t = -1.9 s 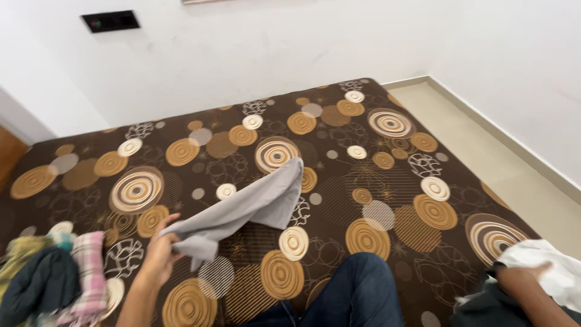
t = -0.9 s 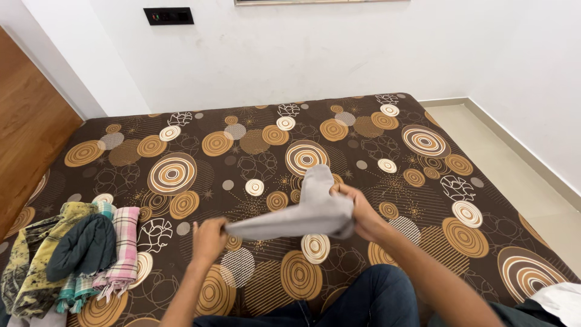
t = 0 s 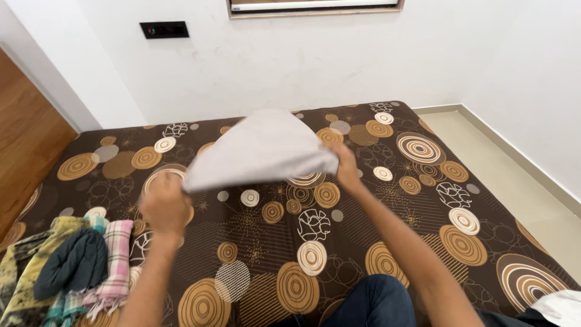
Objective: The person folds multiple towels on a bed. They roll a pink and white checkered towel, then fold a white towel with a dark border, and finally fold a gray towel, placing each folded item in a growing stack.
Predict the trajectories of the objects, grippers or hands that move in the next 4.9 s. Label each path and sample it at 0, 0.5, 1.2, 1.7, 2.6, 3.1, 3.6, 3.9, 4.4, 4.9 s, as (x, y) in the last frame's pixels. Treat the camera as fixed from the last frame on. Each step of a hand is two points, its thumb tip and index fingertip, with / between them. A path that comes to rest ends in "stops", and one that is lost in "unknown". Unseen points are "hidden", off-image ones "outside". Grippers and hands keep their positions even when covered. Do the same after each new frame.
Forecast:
gray towel: (263, 153) (257, 207) (251, 207) (253, 211) (251, 208) stops
left hand: (175, 187)/(174, 184) (212, 274)/(214, 270) (242, 262)/(232, 243) (209, 262)/(196, 260) (236, 215)/(224, 204) (231, 212)/(221, 203) (233, 201)/(233, 201) (221, 199)/(223, 200) (157, 231)/(144, 231) (222, 210)/(208, 198)
right hand: (325, 155)/(323, 145) (315, 232)/(325, 219) (278, 249)/(280, 227) (319, 229)/(325, 217) (276, 232)/(279, 211) (265, 206)/(269, 189) (266, 206)/(269, 189) (265, 205)/(268, 189) (265, 206)/(268, 190) (265, 201)/(271, 189)

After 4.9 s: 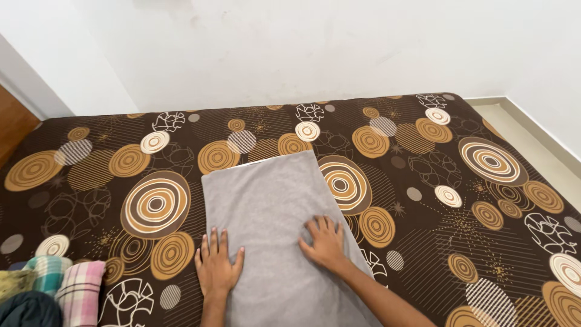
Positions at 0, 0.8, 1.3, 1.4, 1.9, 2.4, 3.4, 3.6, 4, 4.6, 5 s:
gray towel: (277, 242) (273, 229) (275, 228) (274, 229) (275, 230) (278, 231) (287, 267) (287, 267) (284, 266) (282, 250) (280, 249)
left hand: (241, 247)/(222, 229) (214, 174)/(209, 172) (215, 175)/(210, 171) (212, 173)/(208, 171) (212, 172)/(206, 169) (263, 234)/(248, 211) outside/(205, 324) outside outside outside/(214, 322) outside
right hand: (300, 239)/(306, 220) (310, 167)/(320, 155) (305, 170)/(308, 153) (303, 171)/(302, 154) (298, 173)/(298, 155) (295, 176)/(300, 158) (381, 309)/(390, 288) (376, 319)/(382, 292) (376, 318)/(380, 291) (367, 281)/(366, 277) (361, 280)/(365, 275)

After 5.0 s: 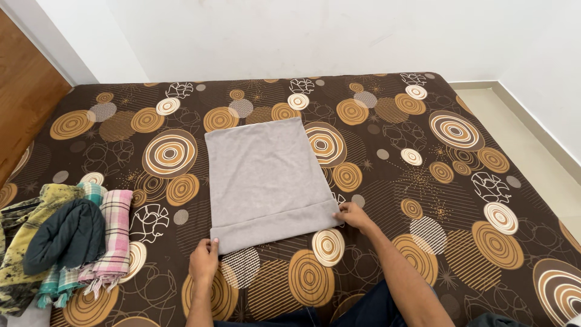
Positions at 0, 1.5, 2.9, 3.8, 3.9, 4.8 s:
gray towel: (267, 185) (267, 184) (265, 176) (265, 174) (265, 174) (266, 169)
left hand: (216, 239)/(211, 243) (243, 253)/(237, 225) (213, 227)/(212, 226) (215, 212)/(209, 217) (215, 212)/(206, 218) (230, 210)/(222, 196)
right hand: (331, 212)/(336, 209) (331, 231)/(322, 207) (336, 199)/(338, 201) (330, 188)/(336, 193) (329, 189)/(335, 192) (271, 220)/(270, 199)

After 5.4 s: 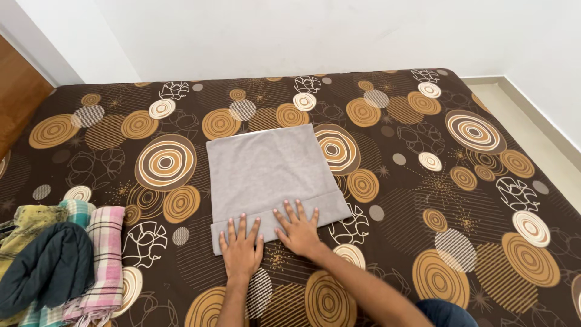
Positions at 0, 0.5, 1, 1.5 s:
left hand: (261, 237)/(257, 218) (260, 237)/(256, 218) (262, 237)/(255, 218) (243, 248)/(237, 224)
right hand: (276, 231)/(276, 210) (313, 220)/(319, 196) (297, 230)/(307, 200) (339, 223)/(336, 199)

